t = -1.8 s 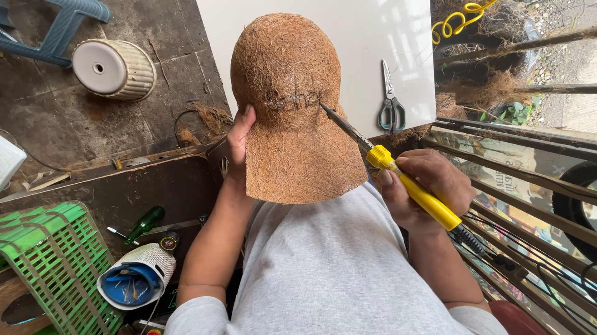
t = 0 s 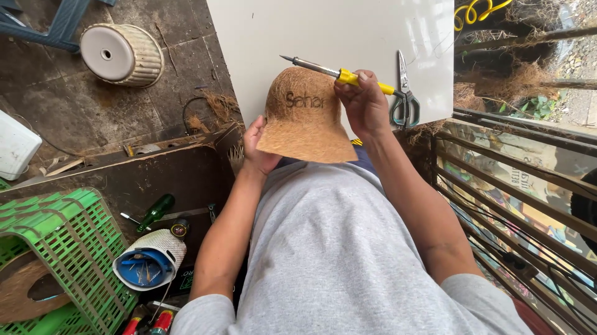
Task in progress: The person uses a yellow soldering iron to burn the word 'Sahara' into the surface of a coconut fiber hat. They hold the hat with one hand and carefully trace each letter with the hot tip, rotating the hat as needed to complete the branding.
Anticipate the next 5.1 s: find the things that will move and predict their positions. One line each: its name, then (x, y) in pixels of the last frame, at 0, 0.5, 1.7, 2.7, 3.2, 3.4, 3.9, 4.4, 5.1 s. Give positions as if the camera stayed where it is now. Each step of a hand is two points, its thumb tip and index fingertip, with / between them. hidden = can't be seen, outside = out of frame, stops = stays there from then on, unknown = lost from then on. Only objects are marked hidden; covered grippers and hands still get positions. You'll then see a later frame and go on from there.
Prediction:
brown coconut fiber cap: (304, 114) (285, 121) (275, 148) (197, 168) (220, 168) (217, 173) (213, 172) (208, 169) (209, 168)
yellow soldering iron: (350, 78) (343, 79) (427, 141) (384, 188) (384, 192) (384, 193) (374, 191) stops
left hand: (259, 115)/(279, 109) (214, 133)/(265, 109) (213, 177)/(243, 128) (123, 128)/(242, 116) (152, 124)/(257, 107) (158, 123)/(254, 115) (156, 122)/(249, 118) (149, 118)/(247, 117) (153, 116)/(249, 115)
right hand: (362, 77)/(357, 76) (356, 77)/(351, 73) (427, 146)/(440, 135) (387, 203)/(394, 187) (388, 203)/(395, 187) (389, 205)/(396, 188) (379, 203)/(387, 188) (375, 202)/(383, 185) (374, 201)/(384, 184)

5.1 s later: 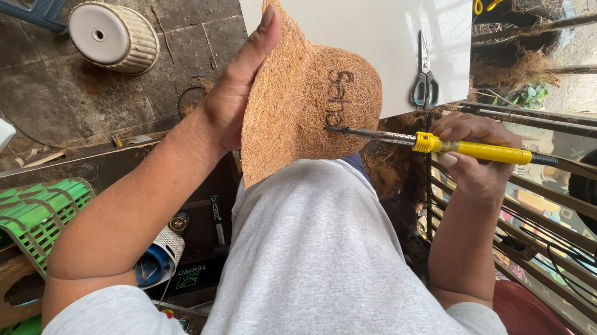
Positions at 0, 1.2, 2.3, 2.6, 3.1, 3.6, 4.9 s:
brown coconut fiber cap: (304, 98) (300, 96) (299, 92) (299, 89) (297, 85) (298, 82) (297, 89)
left hand: (273, 16)/(347, 41) (263, 17)/(333, 33) (262, 11)/(328, 31) (260, 7)/(334, 32) (259, 4)/(330, 25) (260, 1)/(330, 23) (246, 13)/(324, 33)
right hand: (441, 155)/(451, 137) (444, 156)/(451, 138) (439, 150)/(444, 133) (438, 147)/(443, 131) (437, 145)/(444, 128) stops

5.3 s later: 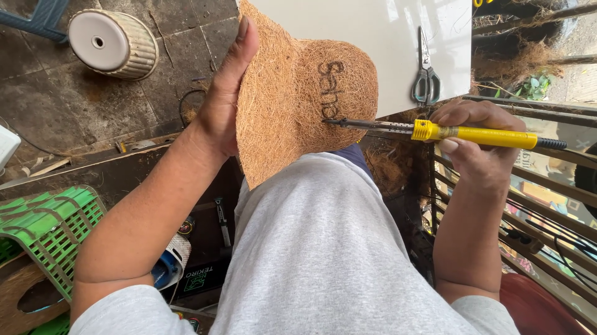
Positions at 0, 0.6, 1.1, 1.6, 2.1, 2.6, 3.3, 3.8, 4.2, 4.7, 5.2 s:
brown coconut fiber cap: (298, 96) (303, 100) (304, 103) (295, 103) (280, 85) stops
yellow soldering iron: (437, 131) (436, 129) (437, 133) (466, 140) (420, 136) (410, 127) (411, 122) (409, 119) (410, 119) stops
left hand: (248, 26)/(331, 46) (250, 37)/(319, 50) (253, 44)/(313, 50) (237, 49)/(308, 49) (197, 98)/(241, 65) (198, 103)/(240, 67) (198, 100)/(241, 63) (200, 99)/(245, 62) stops
right hand: (442, 140)/(447, 123) (441, 134)/(442, 119) (440, 139)/(444, 123) (471, 144)/(480, 129) (417, 145)/(434, 129) (406, 132)/(420, 121) (407, 128)/(420, 115) (407, 125)/(417, 115) (407, 124)/(417, 114) stops

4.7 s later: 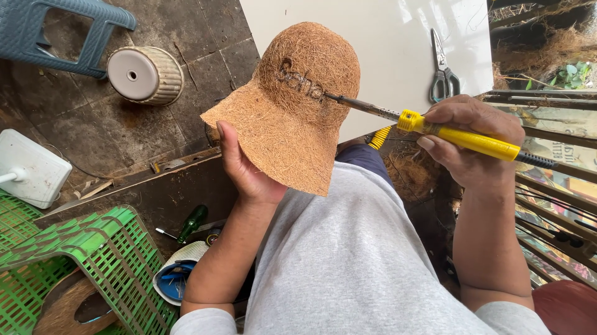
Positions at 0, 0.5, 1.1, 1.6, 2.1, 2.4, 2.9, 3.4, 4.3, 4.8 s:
yellow soldering iron: (425, 127) (425, 125) (428, 125) (429, 123) (435, 120) (448, 124) (442, 124) (441, 125) (432, 139) (419, 152)
right hand: (421, 136)/(432, 119) (420, 133)/(433, 119) (422, 132)/(435, 118) (425, 129)/(437, 117) (431, 129)/(441, 115) (443, 133)/(453, 114) (439, 134)/(450, 116) (438, 134)/(449, 118) (428, 148)/(438, 131) (410, 157)/(423, 145)

